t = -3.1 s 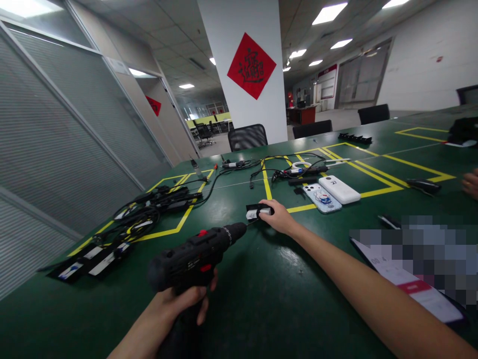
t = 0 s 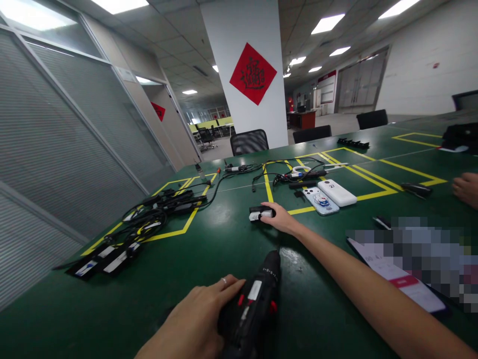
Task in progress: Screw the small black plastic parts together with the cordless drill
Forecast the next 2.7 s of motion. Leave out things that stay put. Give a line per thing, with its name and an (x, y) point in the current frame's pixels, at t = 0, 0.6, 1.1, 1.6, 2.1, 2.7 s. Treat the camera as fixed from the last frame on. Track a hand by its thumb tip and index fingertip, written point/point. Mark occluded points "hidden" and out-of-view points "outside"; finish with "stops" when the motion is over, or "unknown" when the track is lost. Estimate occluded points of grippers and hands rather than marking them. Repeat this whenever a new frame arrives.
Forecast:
black and red cordless drill: (252, 309) (280, 307) stops
left hand: (230, 327)/(246, 282) (261, 242)/(259, 225) (260, 218)/(261, 213) (258, 212)/(257, 209) (257, 212)/(258, 208) (261, 219)/(258, 212)
right hand: (263, 218)/(262, 204) (270, 201)/(268, 197) (269, 200)/(265, 200) (261, 200)/(257, 202) (269, 204)/(263, 199) (265, 213)/(264, 212)

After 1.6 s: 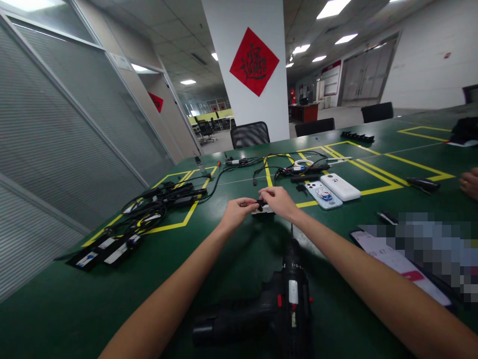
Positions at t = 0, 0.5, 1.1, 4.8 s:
right hand: (263, 193)/(258, 195) (271, 198)/(265, 193) (267, 207)/(265, 205) (263, 221)/(258, 218)

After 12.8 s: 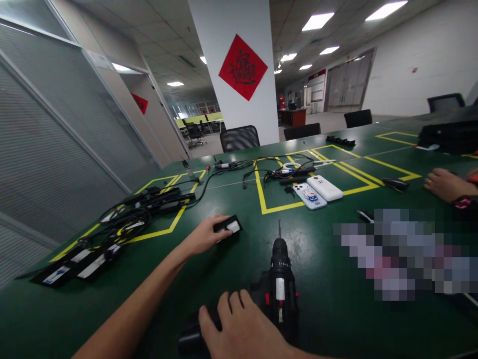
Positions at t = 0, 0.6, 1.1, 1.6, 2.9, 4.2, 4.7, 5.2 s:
black and red cordless drill: (275, 295) (275, 295) (273, 292) (287, 300) (300, 231) (292, 239) (288, 240) (287, 242)
small black plastic part with white label: (228, 227) (249, 216) stops
left hand: (233, 230)/(236, 217) (253, 222)/(256, 210) (249, 287)/(257, 251) (257, 338)/(270, 271) (251, 217)/(255, 212) (253, 220)/(253, 214) stops
right hand: (206, 341)/(203, 307) (208, 336)/(204, 310) (290, 297)/(322, 245) (324, 259)/(318, 247) (288, 243)/(286, 249) (283, 256)/(284, 261) (279, 257)/(277, 246) (283, 264)/(280, 240)

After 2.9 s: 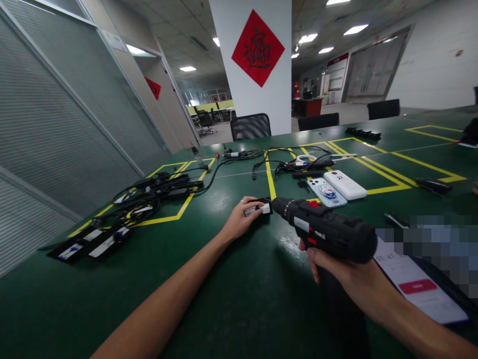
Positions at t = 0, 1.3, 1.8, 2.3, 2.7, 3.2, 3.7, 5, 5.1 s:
black and red cordless drill: (329, 237) (319, 244) (318, 247) (314, 248) (311, 252) (314, 247) stops
right hand: (307, 248)/(304, 254) (301, 263)/(301, 268) (298, 264)/(295, 250) (301, 273)/(297, 243) (303, 281)/(297, 236) (296, 271)/(293, 275) (300, 277)/(295, 269) (302, 284)/(300, 279) (302, 282)/(300, 282)

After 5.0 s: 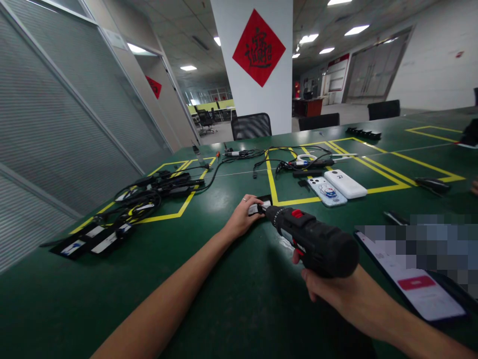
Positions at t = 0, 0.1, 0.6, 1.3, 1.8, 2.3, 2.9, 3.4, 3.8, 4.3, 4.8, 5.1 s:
right hand: (304, 278)/(301, 273) (304, 276)/(302, 276) (306, 276)/(305, 285) (306, 275)/(301, 278) (306, 276)/(306, 284) (307, 276)/(314, 292) (305, 275)/(308, 284) (306, 276)/(309, 285) (306, 278)/(307, 285) (307, 280)/(304, 282) (306, 277)/(308, 287) (306, 280)/(306, 286)

